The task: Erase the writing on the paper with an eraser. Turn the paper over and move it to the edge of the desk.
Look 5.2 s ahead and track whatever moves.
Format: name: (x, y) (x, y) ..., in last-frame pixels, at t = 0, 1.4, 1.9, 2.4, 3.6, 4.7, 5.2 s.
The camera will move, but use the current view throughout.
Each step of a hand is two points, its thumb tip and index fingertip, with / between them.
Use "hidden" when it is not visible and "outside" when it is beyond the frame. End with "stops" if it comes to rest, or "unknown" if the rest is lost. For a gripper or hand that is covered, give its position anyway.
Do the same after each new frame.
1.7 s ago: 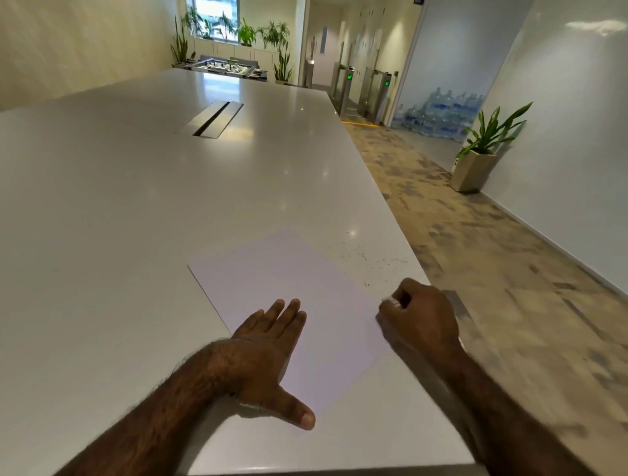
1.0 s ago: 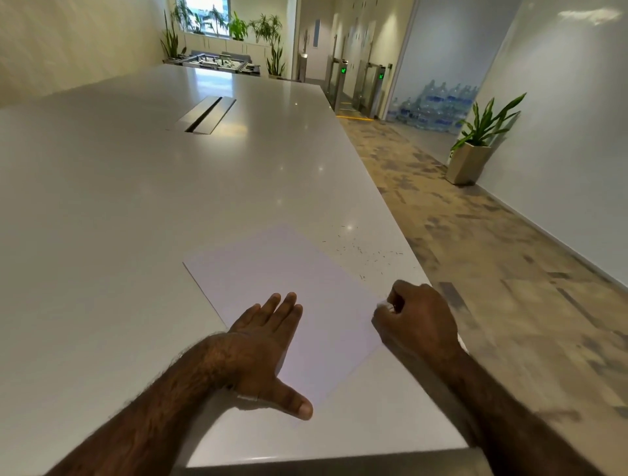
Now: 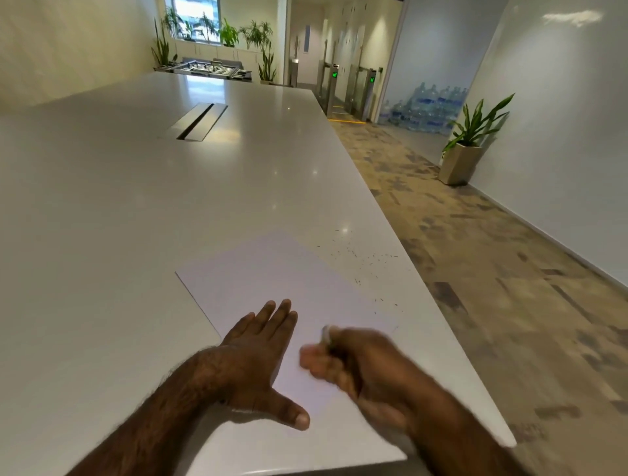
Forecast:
pale lavender paper sheets: (290, 308) (290, 308) (285, 319) (285, 316) (272, 153) (182, 161) (91, 163)
small white eraser: (327, 336) (341, 266) (336, 269) (336, 270) (369, 277) stops
left hand: (311, 422)/(297, 307) (264, 298)/(223, 249) (240, 270)/(195, 265) (250, 256)/(195, 270) (199, 154)/(195, 118) (142, 196)/(134, 173) (74, 214)/(47, 204)
right hand: (330, 334)/(313, 352) (342, 262)/(344, 268) (335, 267)/(340, 274) (334, 268)/(340, 276) (338, 183)/(325, 163) (334, 228)/(348, 225) (248, 288)/(266, 251)

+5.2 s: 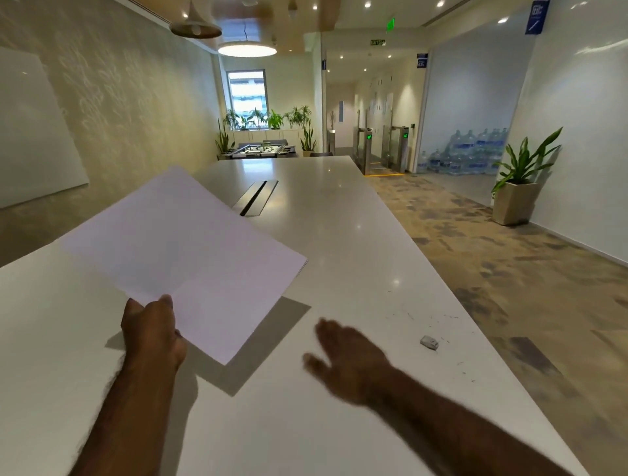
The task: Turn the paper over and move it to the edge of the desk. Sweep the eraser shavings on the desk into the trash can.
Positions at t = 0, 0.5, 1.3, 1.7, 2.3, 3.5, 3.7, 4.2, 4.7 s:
pale lavender paper sheets: (191, 260) (186, 272) (231, 347) (281, 374) (304, 398) (340, 388) stops
small white eraser: (429, 343) (429, 343) (429, 343) (404, 322) (372, 295) (356, 298) stops
dark eraser shavings: (446, 339) (446, 339) (446, 339) (446, 339) (446, 339) (458, 361) (451, 357) (458, 371) (464, 376)
left hand: (172, 296)/(153, 289) (165, 305)/(155, 297) (186, 359)/(177, 344) (229, 377)/(240, 361) (242, 384)/(239, 382) (461, 338)/(420, 303) (441, 308)/(406, 278) (467, 333)/(458, 307) (472, 349)/(473, 323)
right hand: (309, 357)/(323, 318) (259, 376)/(275, 333) (315, 300)/(337, 283) (413, 318)/(433, 306) (371, 293)/(373, 287) (506, 356)/(498, 359) (500, 351)/(495, 347) (498, 342)/(490, 353) (504, 347)/(494, 362)

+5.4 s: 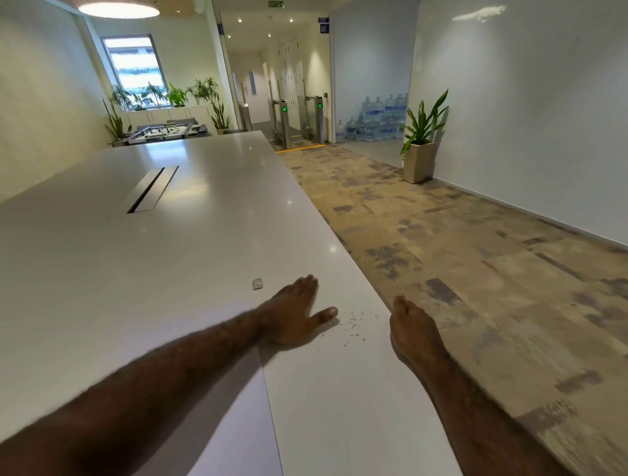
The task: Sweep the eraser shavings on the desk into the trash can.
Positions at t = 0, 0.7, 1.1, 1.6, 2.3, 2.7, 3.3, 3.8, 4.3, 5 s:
left hand: (335, 311)/(313, 275) (404, 336)/(371, 300) (378, 370)/(320, 324) (407, 327)/(399, 298) (385, 352)/(368, 307) (430, 384)/(416, 335) (418, 367)/(376, 321) (405, 372)/(365, 327) (380, 413)/(326, 370) (392, 343)/(349, 314)
right hand: (401, 291)/(398, 304) (412, 293)/(405, 308) (435, 318)/(429, 334) (440, 364)/(442, 392) (460, 372)/(448, 388) (461, 369)/(449, 374) (451, 372)/(435, 384) (450, 375)/(435, 385) (460, 381)/(443, 392) (464, 384)/(447, 384)

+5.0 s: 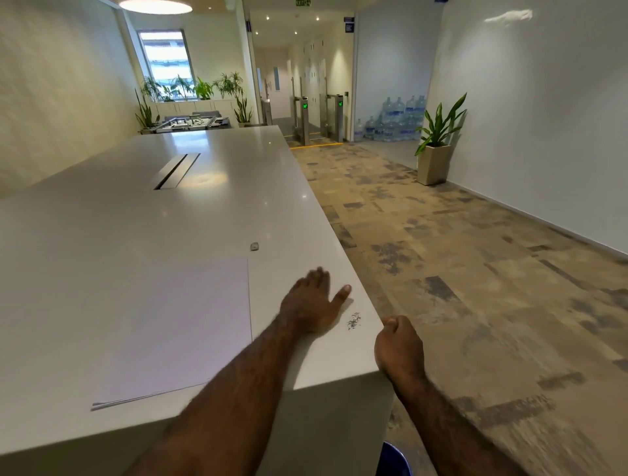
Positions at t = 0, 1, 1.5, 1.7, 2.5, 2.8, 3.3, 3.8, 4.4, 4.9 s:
left hand: (346, 288)/(321, 270) (322, 262)/(297, 244) (359, 328)/(355, 293) (328, 346)/(297, 306) (372, 312)/(375, 290) (357, 315)/(338, 284) (446, 287)/(445, 266) (435, 346)/(432, 334) (402, 447)/(391, 447) outside
right hand: (395, 319)/(385, 321) (392, 316)/(381, 318) (389, 320)/(381, 321) (390, 320)/(379, 320) (395, 322)/(387, 319) (392, 320)/(382, 318) (435, 303)/(425, 311) (445, 351)/(438, 361) (427, 437)/(421, 452) outside

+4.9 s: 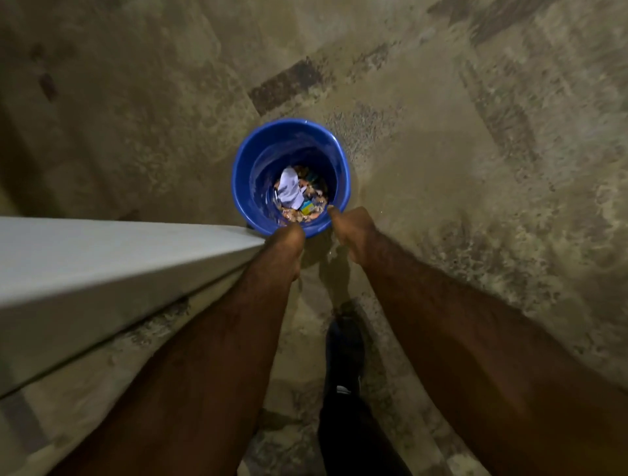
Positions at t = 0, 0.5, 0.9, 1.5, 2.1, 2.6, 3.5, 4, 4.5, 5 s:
blue plastic trash can: (291, 179) (305, 178) hidden hidden hidden hidden hidden hidden hidden (293, 135)
left hand: (297, 223)/(301, 230) (296, 236)/(295, 229) (246, 195)/(252, 170) unknown
right hand: (326, 204)/(341, 217) (336, 222)/(335, 221) (343, 155)/(348, 171) unknown

